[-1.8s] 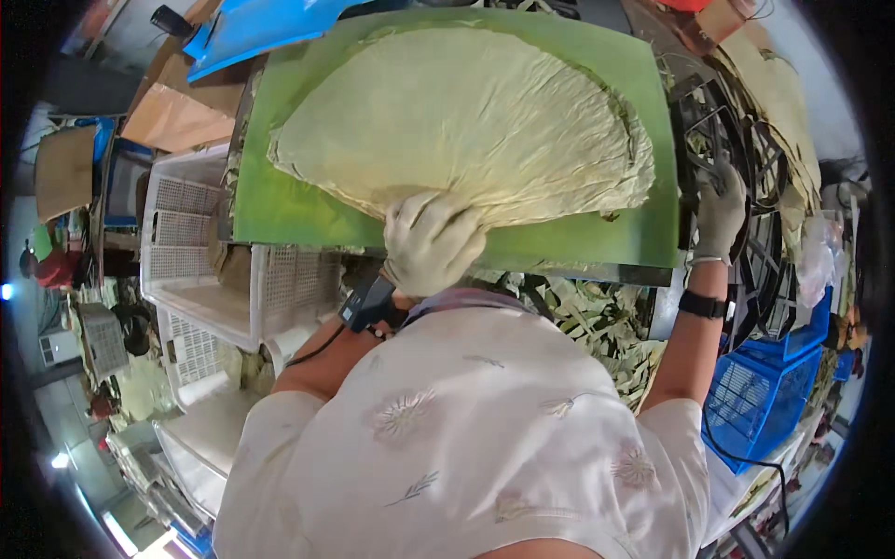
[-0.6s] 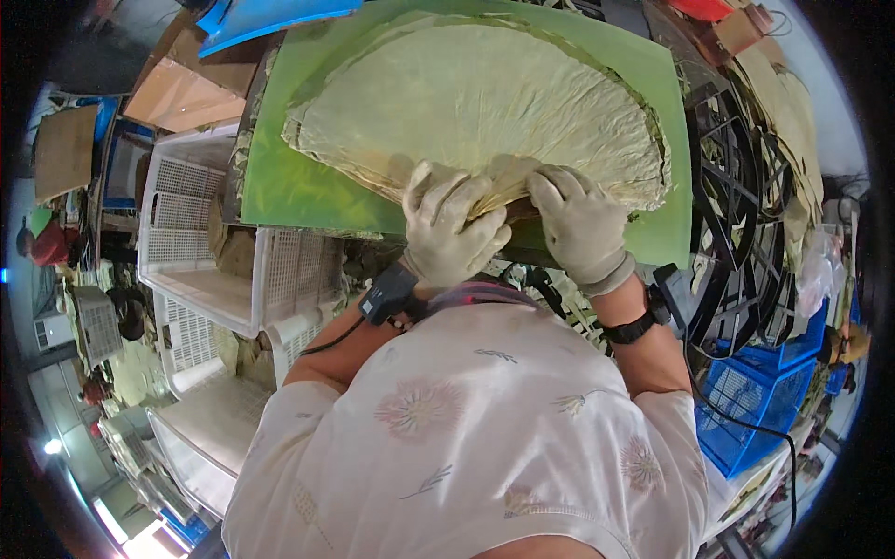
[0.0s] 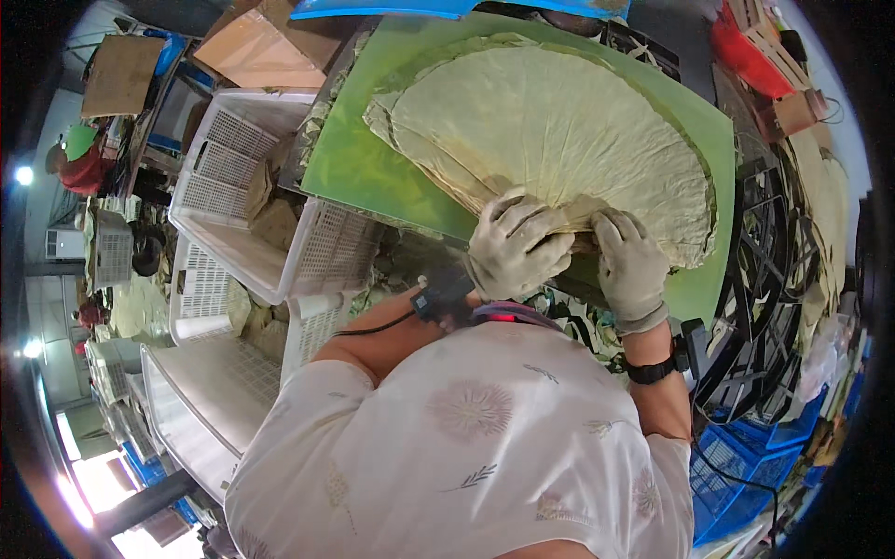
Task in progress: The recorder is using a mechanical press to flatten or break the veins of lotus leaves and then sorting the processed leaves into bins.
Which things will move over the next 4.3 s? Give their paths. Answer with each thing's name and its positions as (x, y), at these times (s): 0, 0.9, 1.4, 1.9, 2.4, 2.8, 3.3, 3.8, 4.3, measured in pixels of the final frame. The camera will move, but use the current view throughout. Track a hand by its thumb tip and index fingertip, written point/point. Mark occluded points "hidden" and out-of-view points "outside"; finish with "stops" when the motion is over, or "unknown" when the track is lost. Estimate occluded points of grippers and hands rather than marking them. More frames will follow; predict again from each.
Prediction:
fan-shaped stack of lotus leaves: (545, 147) (559, 153) (557, 148) (545, 150) (546, 146) (541, 128) (536, 144) (553, 149) (548, 149)
black fan-shaped cutting die: (766, 328) (766, 328) (774, 335) (789, 322) (591, 132) (527, 126) (558, 122) (590, 129) (595, 137)
left hand: (562, 258)/(568, 239) (546, 250)/(553, 227) (546, 248)/(548, 226) (559, 258)/(569, 231) (565, 247)/(563, 238) (567, 256)/(574, 238) (561, 256)/(564, 236) (557, 254)/(557, 229) (472, 308)/(495, 274)
right hand: (604, 243)/(599, 217) (739, 281)/(748, 275) (748, 320)/(747, 327) (772, 357)/(770, 359) (656, 263)/(661, 250) (590, 208)/(598, 202) (570, 221)/(575, 205) (555, 216)/(569, 210) (557, 216)/(567, 207)

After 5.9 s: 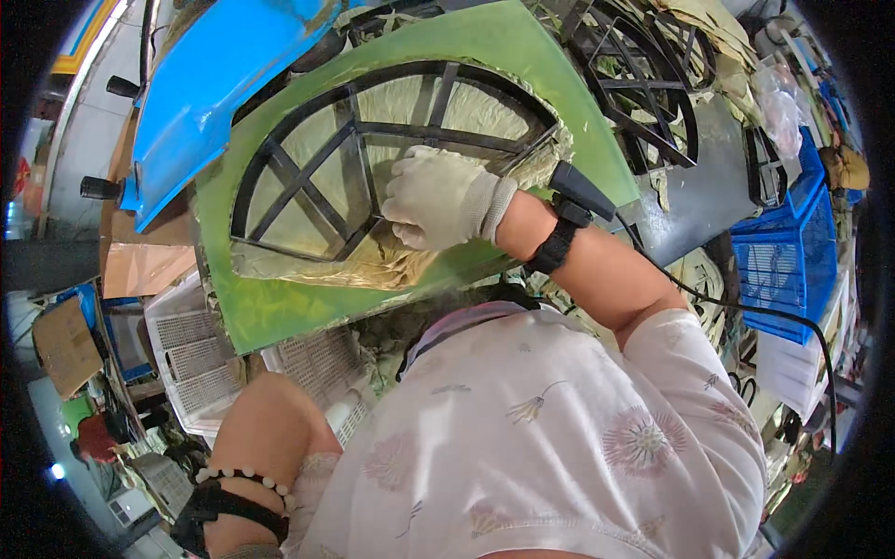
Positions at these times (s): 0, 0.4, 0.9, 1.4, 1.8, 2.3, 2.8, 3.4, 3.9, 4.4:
black fan-shaped cutting die: (378, 147) (376, 149) (372, 149) (382, 144) (360, 159) (371, 151) (409, 133) (534, 100) stops
blue press swing arm: (217, 91) (217, 91) (217, 91) (217, 91) (207, 105) (220, 93) (235, 154) (307, 130) (333, 116) (333, 118)
right hand: (406, 232)/(414, 217) (414, 222)/(423, 207) (417, 222)/(422, 206) (417, 224)/(420, 205) (393, 237)/(405, 216) (394, 230)/(410, 212) (394, 211)/(387, 194) (461, 147)/(385, 177) (504, 80)/(441, 97) (495, 109)/(443, 121)

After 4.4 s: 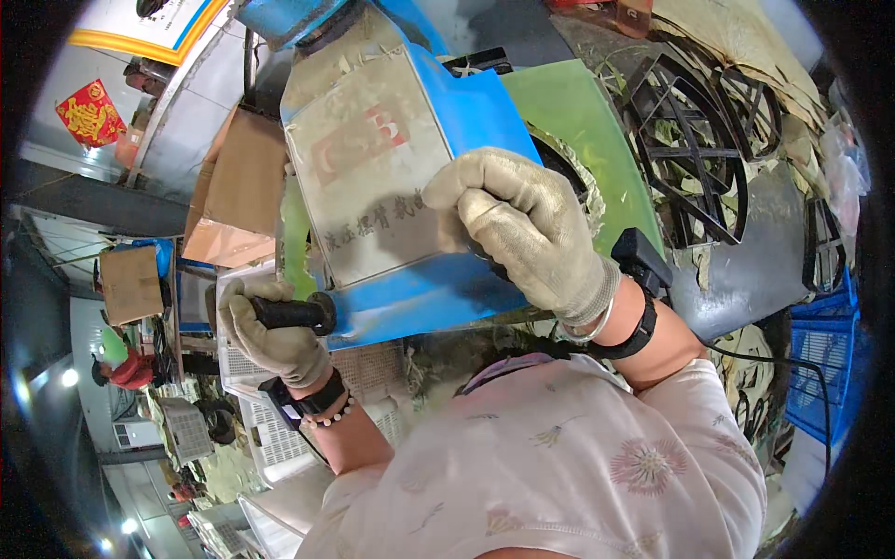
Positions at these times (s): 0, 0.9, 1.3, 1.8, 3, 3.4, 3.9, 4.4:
fan-shaped stack of lotus leaves: (571, 175) (571, 175) (571, 175) (571, 175) (422, 203) (434, 230) (429, 249) (414, 252)
black fan-shaped cutting die: (562, 168) (562, 168) (490, 188) (413, 213) (415, 199) (429, 224) (425, 239) (415, 241)
blue press swing arm: (385, 175) (375, 183) (346, 222) (295, 165) stops
bunch of leaf stem offcuts: hidden hidden (451, 291) (419, 297) (796, 342) hidden hidden hidden
curved leaf rim offcut: hidden hidden (450, 134) (450, 134) (450, 134) (450, 134) (482, 142) (758, 348)
left hand: (236, 299)/(242, 280) (213, 300)/(229, 285) (174, 251)/(191, 232) (282, 318)/(272, 313) (473, 276)/(472, 253) (472, 307)/(468, 291) (477, 326)/(471, 309) (475, 323)/(470, 314)
right hand: (465, 198)/(433, 202) (427, 314)/(415, 241) (512, 295)/(487, 251) (470, 277)/(430, 256) (813, 403)/(821, 400) (711, 235)/(722, 209) (592, 156)/(594, 135) (790, 312)/(805, 302)

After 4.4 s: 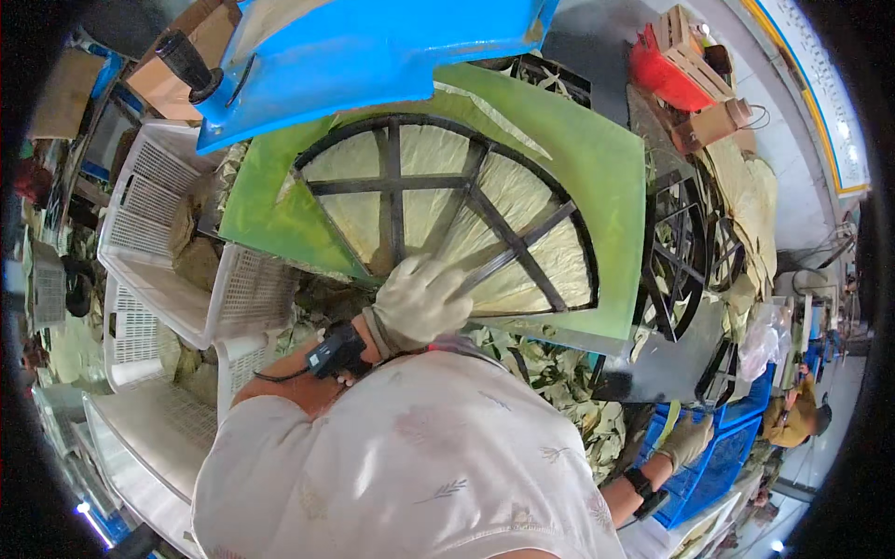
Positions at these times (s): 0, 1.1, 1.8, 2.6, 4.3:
fan-shaped stack of lotus leaves: (447, 217) (473, 226) (484, 229) (452, 219) (324, 247)
black fan-shaped cutting die: (459, 207) (499, 217) (699, 354) (692, 319) hidden
left hand: (460, 313)/(462, 303) (485, 342)/(473, 284) (457, 299)/(449, 254) (475, 334)/(467, 277) (311, 305)/(294, 277)
right hand: (685, 409)/(698, 408) (527, 294)/(525, 292) (663, 379)/(670, 373) (575, 221)/(588, 199) (420, 170)/(421, 155)

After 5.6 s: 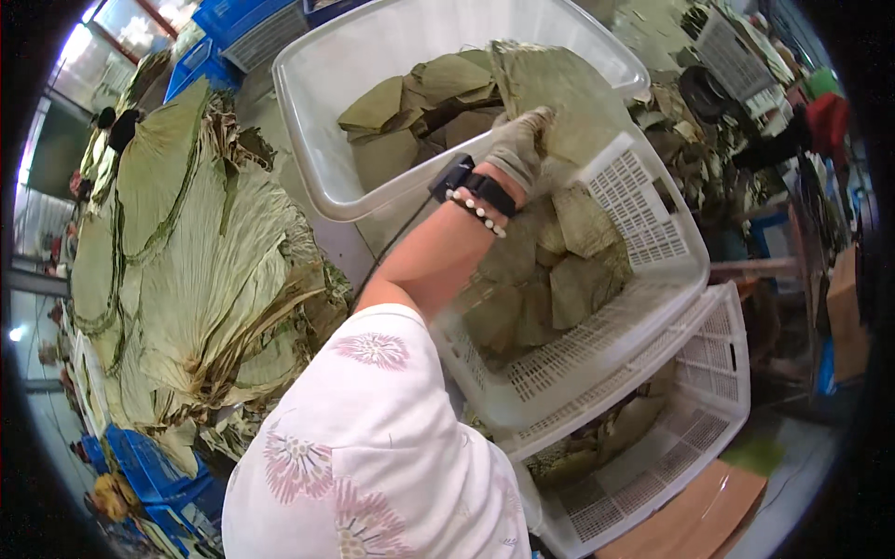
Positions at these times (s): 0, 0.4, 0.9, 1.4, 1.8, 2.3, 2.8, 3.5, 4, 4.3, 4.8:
fan-shaped stack of lotus leaves: (559, 98) (444, 68) (435, 89) stops
fan-shaped stack of lotus leaves: (203, 273) (203, 273) (203, 273) (203, 273) (224, 278) (273, 242) (272, 238) (89, 149) (463, 357) (594, 448) outside
left hand: (549, 109)/(542, 106) (468, 72)/(463, 76) (614, 219)/(614, 198) (308, 375)/(295, 362) (152, 297)/(143, 290) (190, 235)/(178, 205) (174, 211)/(177, 208) unknown
right hand: (570, 522)/(585, 526) (583, 501)/(600, 502) (599, 453)/(619, 447) (574, 387)/(593, 374) (574, 382)/(585, 369) (500, 366)/(511, 351) (492, 389)/(507, 376) (491, 416)/(507, 393) (525, 549)/(546, 466) outside/(604, 558) outside

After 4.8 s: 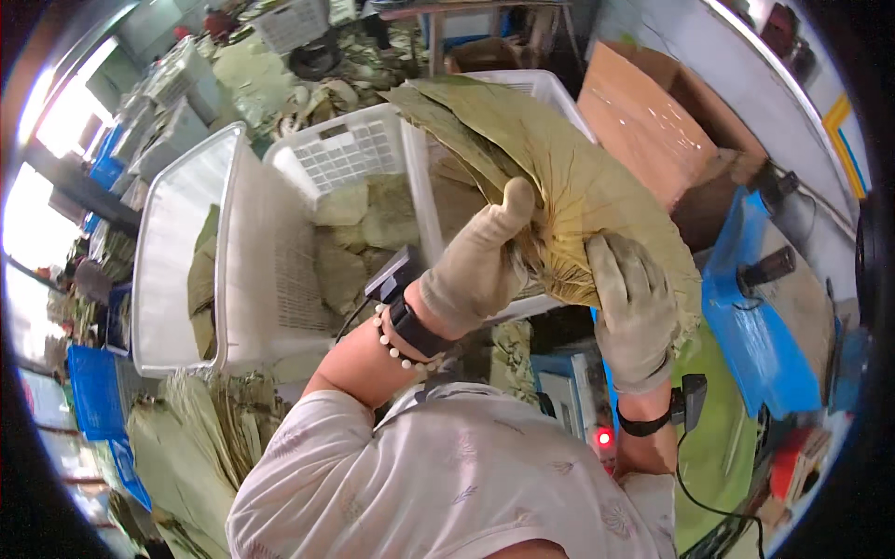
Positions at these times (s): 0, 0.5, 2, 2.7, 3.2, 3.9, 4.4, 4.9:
fan-shaped stack of lotus leaves: (566, 189) (602, 194) (750, 295) (755, 366) (659, 437) (683, 443) (692, 460) (689, 454)
left hand: (509, 174)/(577, 178) (559, 239)/(587, 234) (664, 357)/(689, 335) (683, 380)/(702, 334) (632, 428)/(647, 415) (677, 483)/(696, 465) (649, 509)/(665, 495) (647, 507)/(665, 496)
right hand: (605, 281)/(597, 236) (609, 311)/(612, 275) (700, 430)/(715, 404) (721, 507)/(736, 479) (654, 540)/(657, 525) (677, 529)/(680, 529) outside outside

